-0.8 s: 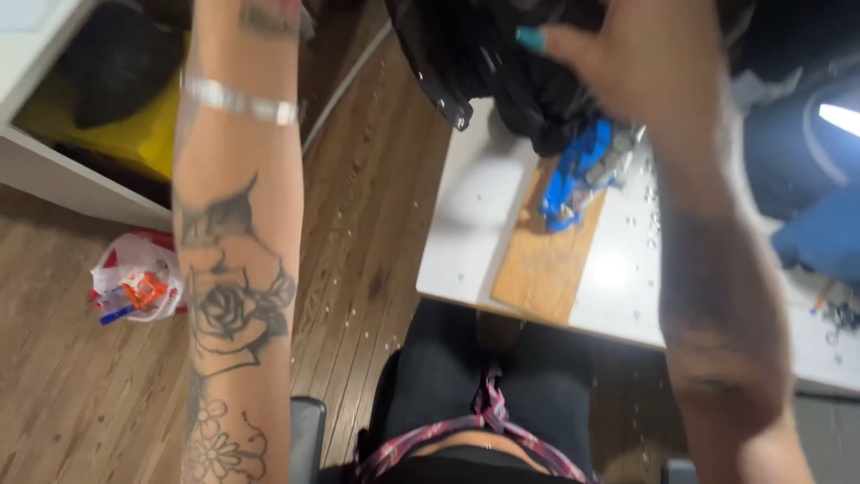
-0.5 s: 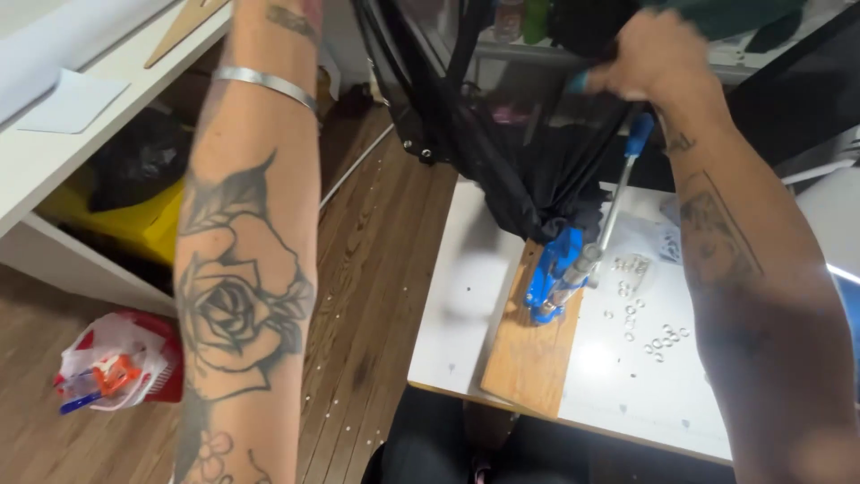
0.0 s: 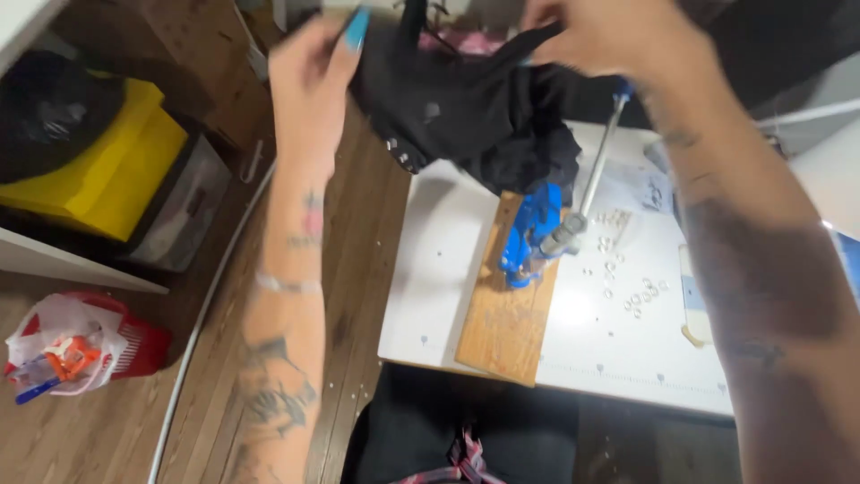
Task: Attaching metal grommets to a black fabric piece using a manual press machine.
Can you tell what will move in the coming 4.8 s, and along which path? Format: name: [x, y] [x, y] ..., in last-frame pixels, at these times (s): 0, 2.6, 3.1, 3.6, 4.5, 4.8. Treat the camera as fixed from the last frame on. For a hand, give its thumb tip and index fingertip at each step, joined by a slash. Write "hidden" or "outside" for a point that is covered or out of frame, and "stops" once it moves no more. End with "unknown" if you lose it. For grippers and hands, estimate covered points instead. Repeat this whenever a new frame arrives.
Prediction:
black fabric piece with grommets: [470, 108] [421, 150] [449, 150] [463, 174] [477, 225] [465, 222]
left hand: [361, 36]/[356, 25] [251, 255]/[267, 263] [298, 232]/[310, 247] [355, 157]/[372, 170] [392, 304]/[404, 299] [398, 286]/[407, 278]

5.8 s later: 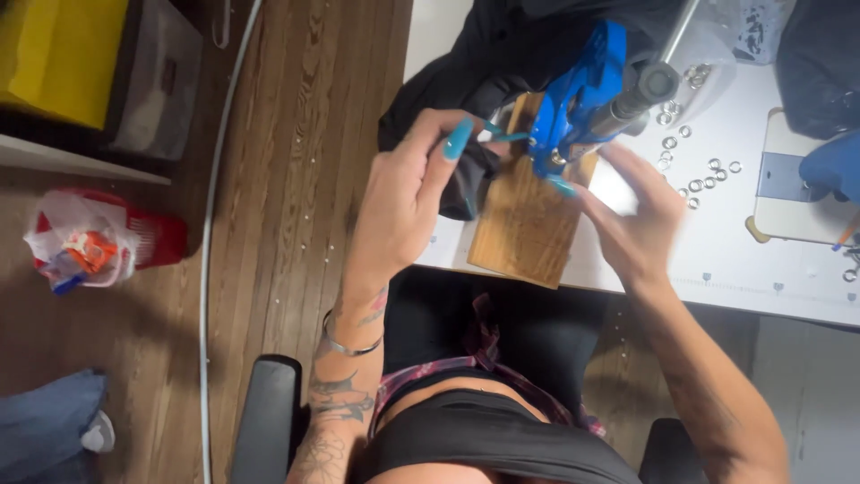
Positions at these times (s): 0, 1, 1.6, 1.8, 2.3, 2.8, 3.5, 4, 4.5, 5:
black fabric piece with grommets: [470, 87] [447, 99] [502, 87] [510, 93] [541, 77] [559, 62] [518, 126] [520, 124] [512, 110] [509, 81]
left hand: [447, 146]/[473, 129] [328, 40]/[312, 95] [568, 87]/[547, 118] [571, 55]/[554, 83] outside/[549, 12] [542, 2]/[530, 14] [501, 185]/[496, 163] [483, 112]/[477, 118] [457, 70]/[463, 58] [511, 249]/[525, 247]
right hand: [561, 188]/[587, 160] [555, 9]/[595, 67] [590, 146]/[588, 132] [581, 138]/[584, 130] [648, 118]/[664, 84] [718, 93]/[729, 77] [651, 229]/[655, 199] [632, 128]/[638, 140] [695, 82]/[712, 72] [590, 178]/[582, 179]

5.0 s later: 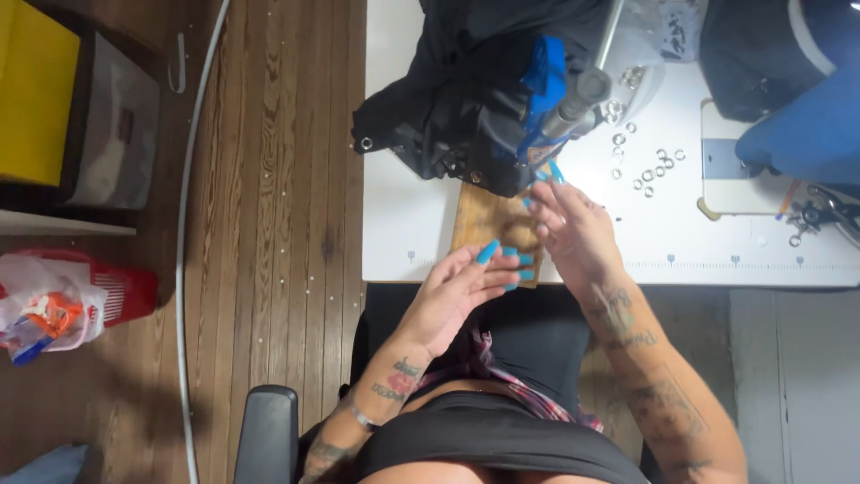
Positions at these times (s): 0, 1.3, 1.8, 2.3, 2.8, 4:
black fabric piece with grommets: [464, 101] [478, 132] [478, 125] [479, 121] [469, 85] [457, 107]
left hand: [487, 255]/[500, 253] [504, 205]/[517, 202] [494, 215]/[504, 205] [470, 218]/[481, 201] [472, 152]/[481, 144] [448, 184]/[459, 152]
right hand: [550, 181]/[544, 183] [592, 179]/[601, 170] [574, 259]/[555, 262] [562, 218]/[540, 217] [623, 149]/[612, 154] [568, 138]/[592, 121]

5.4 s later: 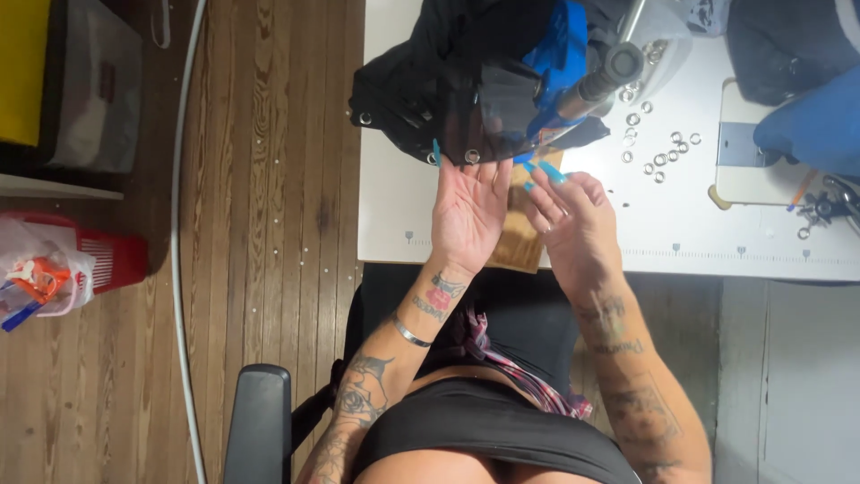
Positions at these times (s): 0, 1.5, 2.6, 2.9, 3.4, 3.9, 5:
black fabric piece with grommets: [457, 81] [462, 72] [469, 67] [471, 77] [459, 74] [457, 80] [455, 86]
small silver grommet ring: [633, 120] [633, 120] [633, 120] [629, 137] hidden hidden hidden
right hand: [554, 181]/[569, 178] [714, 214]/[734, 219] [565, 198]/[612, 155] [579, 221]/[613, 174] [610, 272]/[609, 264] [629, 201]/[632, 184] [509, 153]/[526, 132]

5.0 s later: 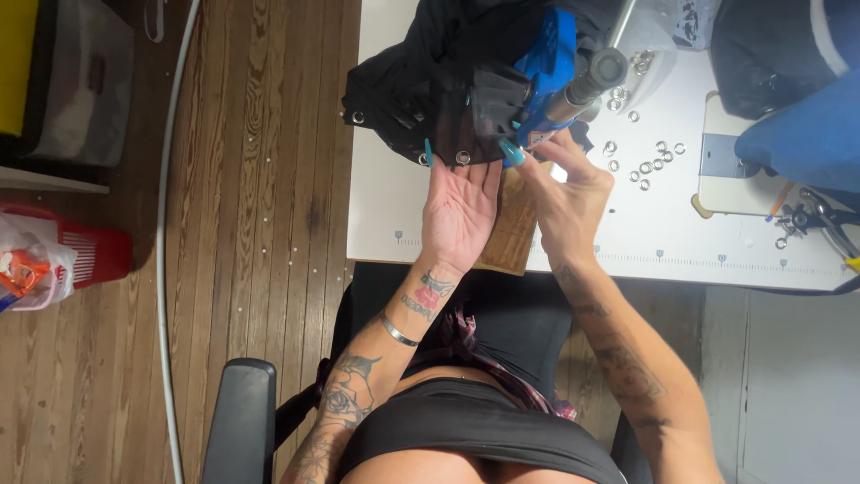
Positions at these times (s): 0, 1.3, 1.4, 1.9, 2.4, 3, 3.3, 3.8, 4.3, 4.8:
small silver grommet ring: hidden [557, 172] [551, 185] [552, 189] [553, 194] [552, 177] [541, 190] [557, 187] [529, 182] [561, 184]
left hand: [437, 155]/[452, 124] [430, 149]/[455, 122] [431, 152]/[450, 123] [433, 151]/[450, 122] [434, 148]/[451, 119] [435, 140]/[456, 118] [435, 140]/[457, 118] [489, 154]/[467, 129] [473, 145]/[462, 123] [458, 137]/[461, 124]
right hand: [501, 148]/[520, 128] [550, 171]/[560, 153] [540, 182]/[550, 166] [530, 175]/[536, 165] [539, 192]/[547, 181] [531, 177]/[544, 158] [523, 191]/[533, 177] [537, 183]/[553, 172] [520, 187]/[535, 179] [539, 179]/[555, 168]

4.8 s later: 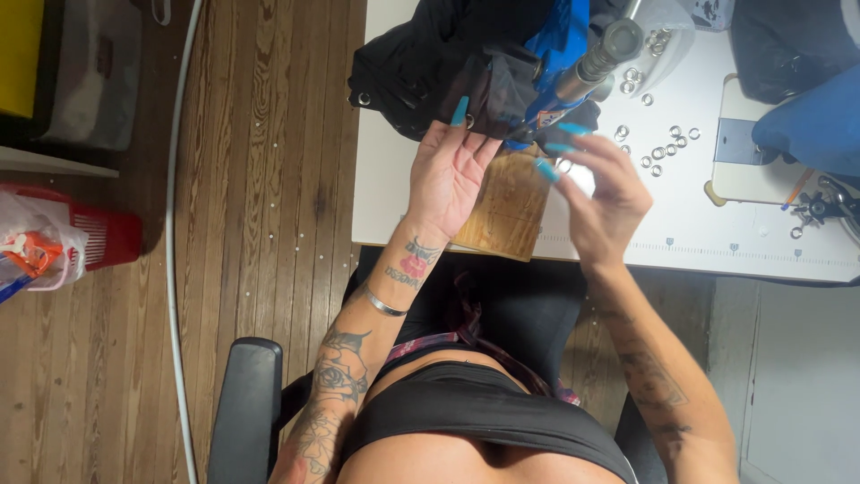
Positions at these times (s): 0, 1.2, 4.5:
small silver grommet ring: [564, 165] hidden [527, 121]
right hand: [544, 162]/[560, 150] [508, 131]/[522, 108] outside/[761, 4]

